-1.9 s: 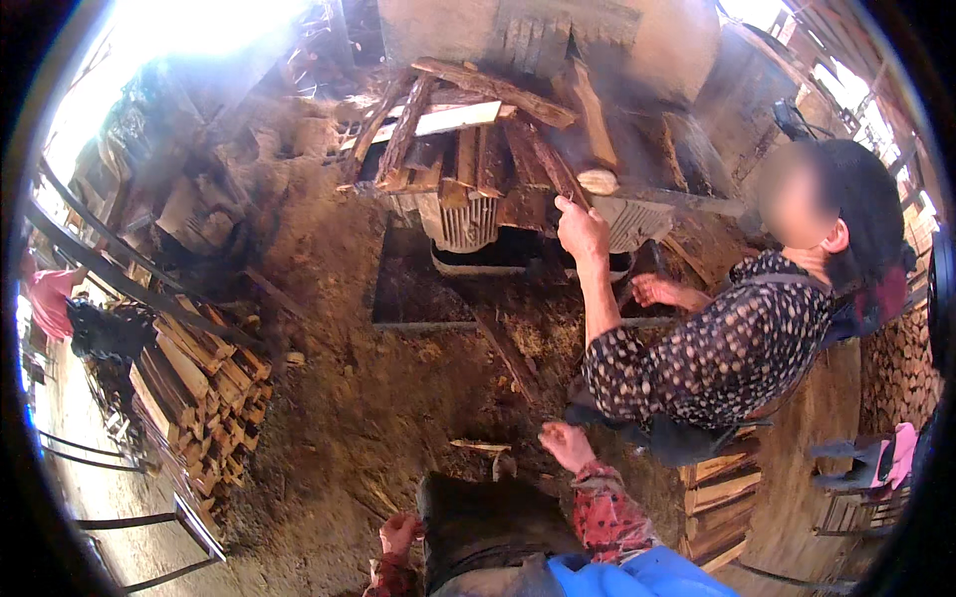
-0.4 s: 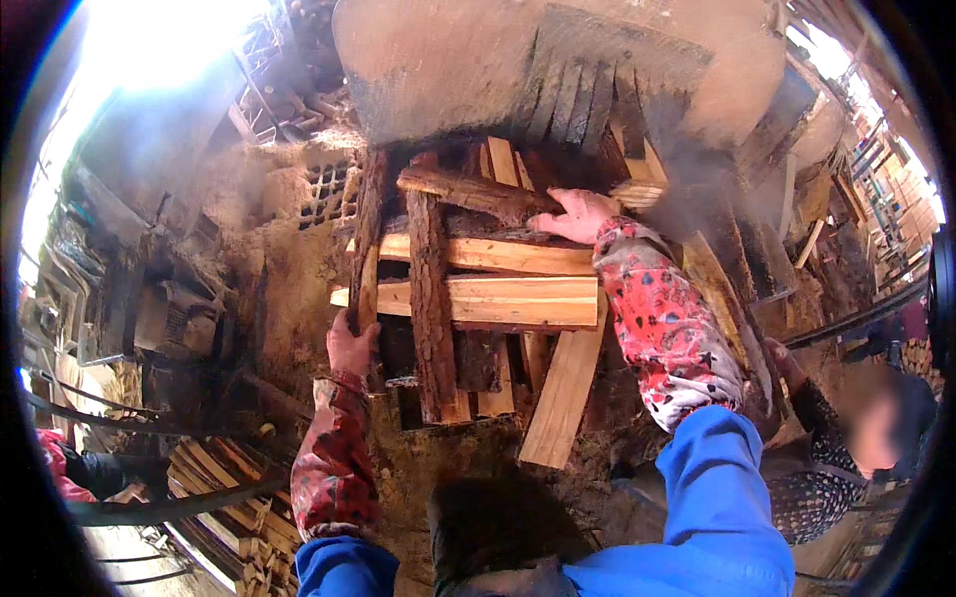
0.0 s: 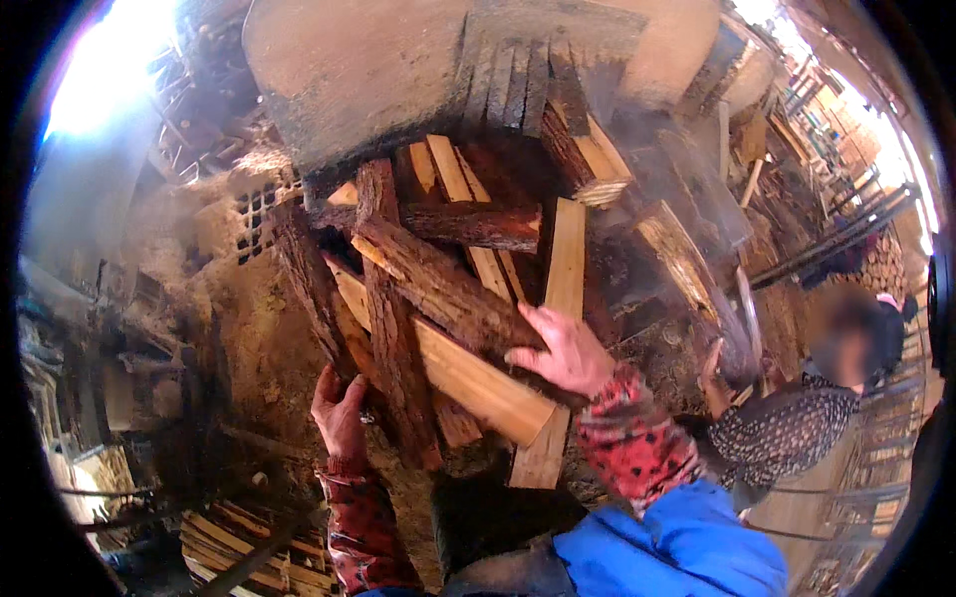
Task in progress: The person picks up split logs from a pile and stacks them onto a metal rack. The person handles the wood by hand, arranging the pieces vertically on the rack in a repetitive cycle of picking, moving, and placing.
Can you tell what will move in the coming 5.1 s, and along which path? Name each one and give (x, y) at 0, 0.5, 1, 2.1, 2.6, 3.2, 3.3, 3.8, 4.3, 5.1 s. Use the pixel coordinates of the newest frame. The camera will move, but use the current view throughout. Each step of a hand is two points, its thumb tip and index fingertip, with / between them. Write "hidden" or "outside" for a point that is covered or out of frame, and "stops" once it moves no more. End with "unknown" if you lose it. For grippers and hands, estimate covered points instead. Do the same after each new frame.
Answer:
bundle of bark slabs and pale planks: (433, 313) (445, 311) (448, 307) (436, 286) (426, 288) (420, 366) (415, 368) (412, 384) (404, 377) (436, 385)
left hand: (354, 377)/(336, 360) (362, 333)/(360, 327) (367, 311)/(351, 312) (366, 319)/(348, 315) (366, 305)/(354, 302) (357, 400)/(352, 385) (356, 399)/(357, 389) (356, 422)/(372, 416) (366, 423)/(386, 407) (403, 502)/(401, 449)
right hand: (516, 352)/(529, 305) (564, 422)/(560, 425) (556, 403)/(568, 406) (522, 241)/(556, 232) (487, 266)/(518, 296) (497, 387)/(513, 366) (497, 384)/(501, 365) (485, 392)/(477, 365) (482, 381)/(468, 350) (547, 398)/(531, 358)

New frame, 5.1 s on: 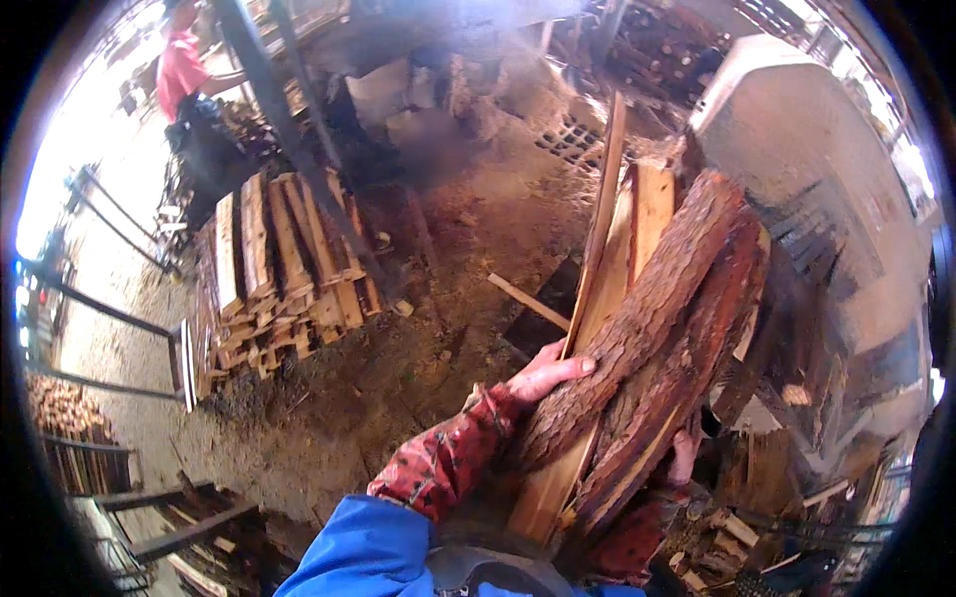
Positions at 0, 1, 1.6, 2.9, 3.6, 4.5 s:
bundle of bark slabs and pale planks: (642, 343) (481, 456) outside outside outside outside
left hand: (594, 362)/(601, 342) (479, 535)/(467, 474) outside outside outside outside
right hand: (678, 430)/(685, 402) (601, 473)/(605, 416) outside/(320, 576) outside outside outside

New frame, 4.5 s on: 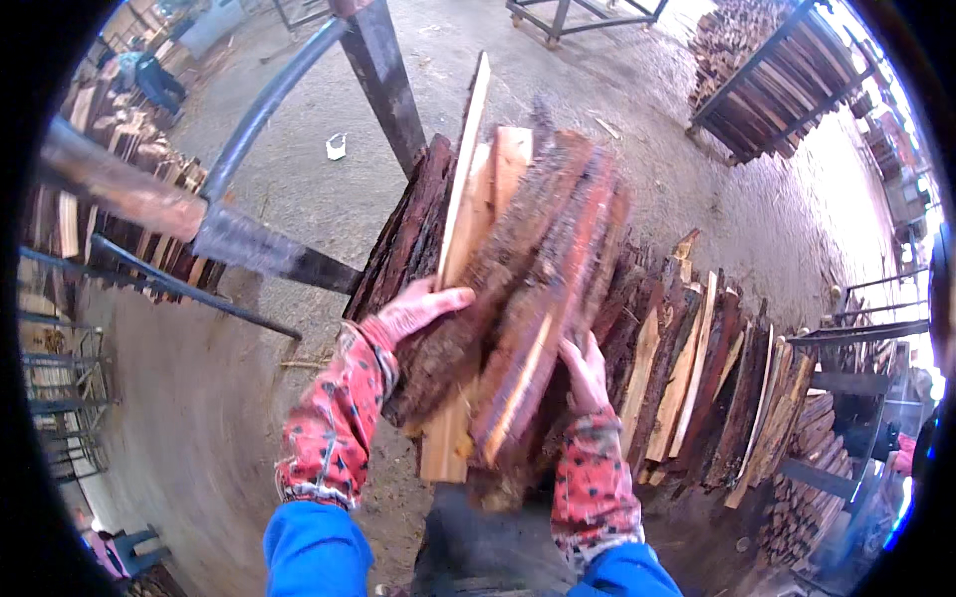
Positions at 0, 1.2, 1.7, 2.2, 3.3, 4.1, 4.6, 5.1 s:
bundle of bark slabs and pale planks: (515, 291) (510, 423) stops
left hand: (472, 296)/(464, 284) (165, 136)/(173, 115) (172, 133)/(177, 133) (131, 236)/(141, 228) (156, 253)/(165, 265) (132, 415)/(133, 406) (111, 451)/(122, 445) (212, 561)/(223, 528)
right hand: (560, 340)/(571, 320) (553, 498)/(562, 488) (583, 533)/(585, 525) (647, 533)/(652, 521) outside outside outside outside

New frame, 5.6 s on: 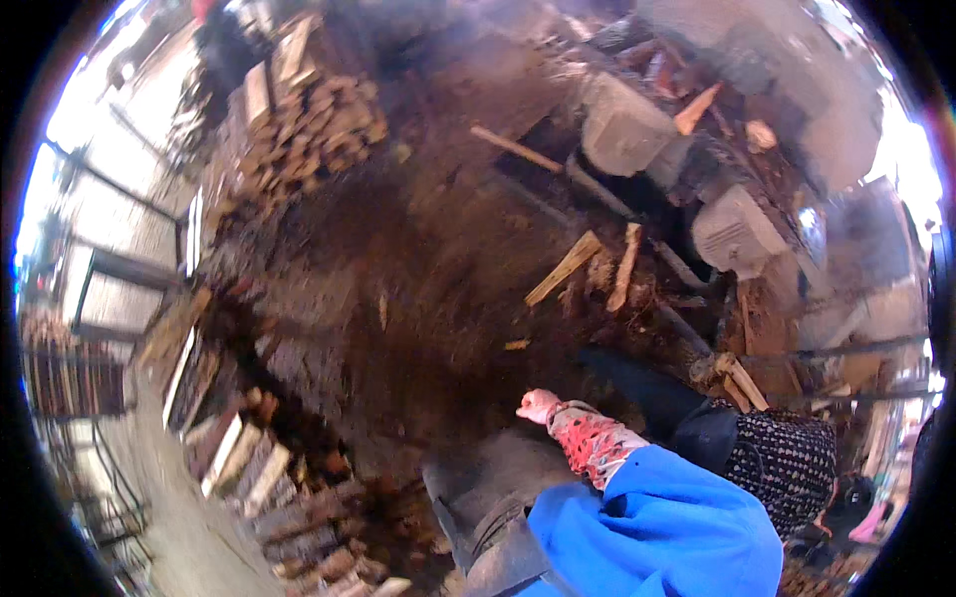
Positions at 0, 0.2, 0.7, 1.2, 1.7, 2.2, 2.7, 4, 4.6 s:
bundle of dark bark slabs: (665, 72) (665, 72) (665, 72) (665, 72) (665, 72) (665, 72) (677, 80) (664, 80) (629, 57)
pale narrow wood plank: (696, 109) (696, 109) (696, 109) (696, 109) (705, 112) (700, 91) (709, 85) (676, 66) (637, 40)
left hand: (342, 538)/(344, 534) (347, 495)/(351, 492) (313, 397)/(318, 392) (379, 292)/(381, 298) (372, 261)/(377, 270) (472, 83)/(472, 87) (616, 68)/(609, 64) (656, 72)/(648, 53) (592, 60)/(581, 46)
right hand: (515, 415)/(522, 412) (509, 404)/(517, 402) (532, 366)/(536, 372) (648, 225)/(647, 233) (682, 149)/(684, 159) (687, 146)/(687, 154) (694, 138)/(691, 143) (673, 90)/(699, 105) (616, 72)/(650, 89)

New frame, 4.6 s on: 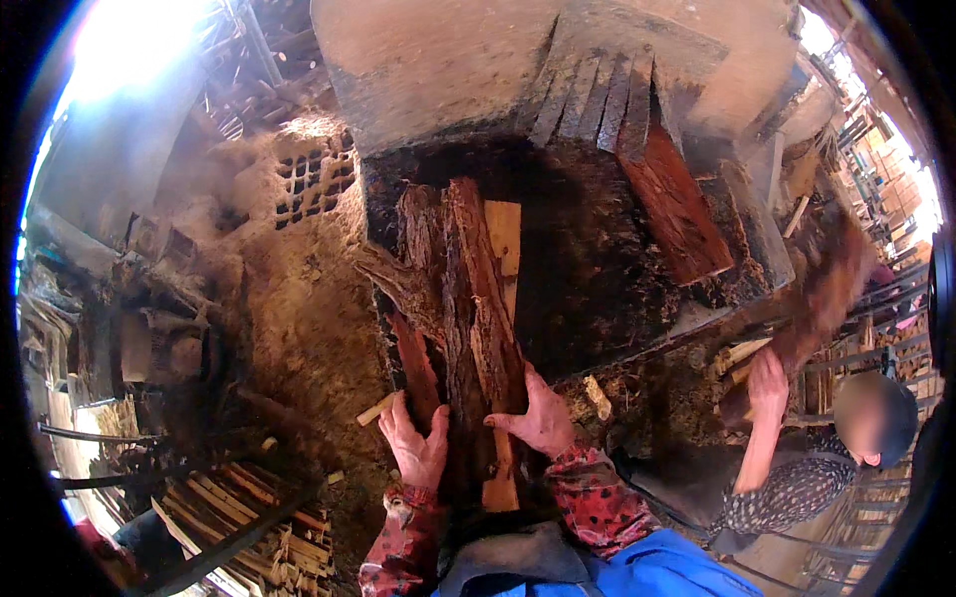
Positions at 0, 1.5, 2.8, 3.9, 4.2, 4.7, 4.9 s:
bundle of dark bark slabs: (460, 328) (468, 297) (480, 295) (472, 299) (463, 292) (469, 308) (469, 307)
pale narrow wood plank: (500, 418) (529, 385) hidden hidden hidden hidden hidden
long pale-edged slab: (672, 206) (573, 249) hidden hidden hidden hidden hidden
dark bark slab: hidden hidden (662, 181) (661, 281) (528, 291) (484, 295) (484, 295)
reddish bark slab: hidden hidden hidden (809, 323) (809, 323) (809, 323) (527, 249)
left hand: (442, 410)/(403, 390) (483, 348)/(454, 331) (466, 351)/(435, 332) (469, 351)/(444, 330) (472, 350)/(447, 328) (477, 345)/(443, 325) (478, 343)/(446, 325)
right hand: (489, 416)/(526, 355) (593, 318)/(590, 292) (685, 193)/(697, 185) (662, 393)/(675, 382) (575, 415)/(586, 395) (550, 336)/(574, 310) (548, 325)/(569, 291)

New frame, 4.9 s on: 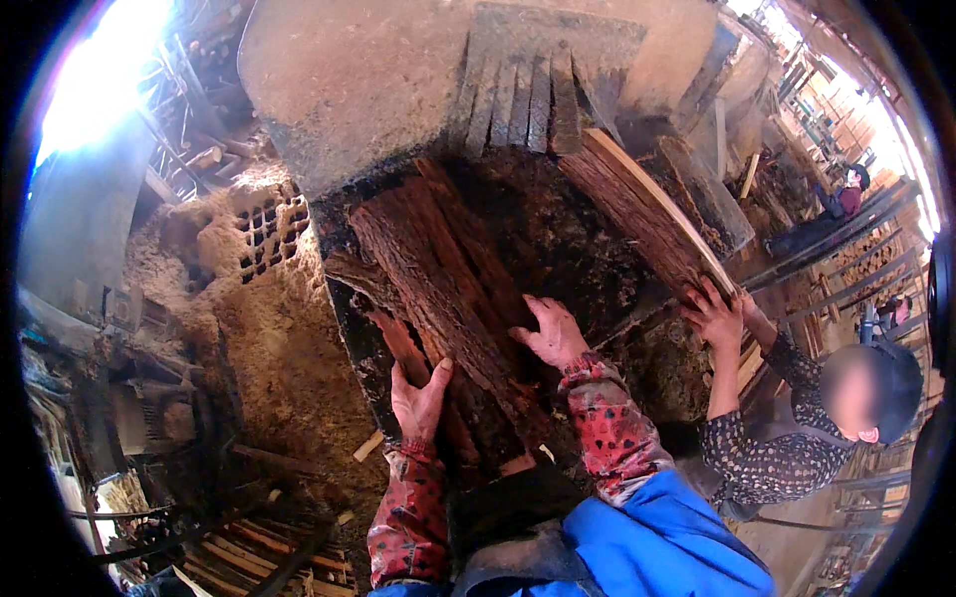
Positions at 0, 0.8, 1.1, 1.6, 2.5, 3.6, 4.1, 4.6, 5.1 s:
reddish bark slab: (481, 261) (471, 269) (488, 270) (500, 272) (484, 275) hidden hidden hidden hidden
thin slab with pale cut face: hidden hidden hidden hidden (672, 167) (489, 240) (481, 288) (483, 285) (476, 303)
left hand: (447, 362)/(415, 349) (436, 363)/(408, 354) (426, 361)/(397, 354) (430, 365)/(401, 352) (437, 366)/(402, 356) (443, 365)/(410, 351) (441, 362)/(411, 349) (437, 364)/(402, 355) (431, 371)/(393, 364)
right hand: (516, 332)/(530, 294) (499, 397)/(513, 359) (487, 408)/(502, 364) (465, 425)/(484, 374) (511, 410)/(513, 386) (536, 318)/(541, 294) (513, 401)/(527, 367) (518, 402)/(528, 370) (621, 212)/(627, 202)

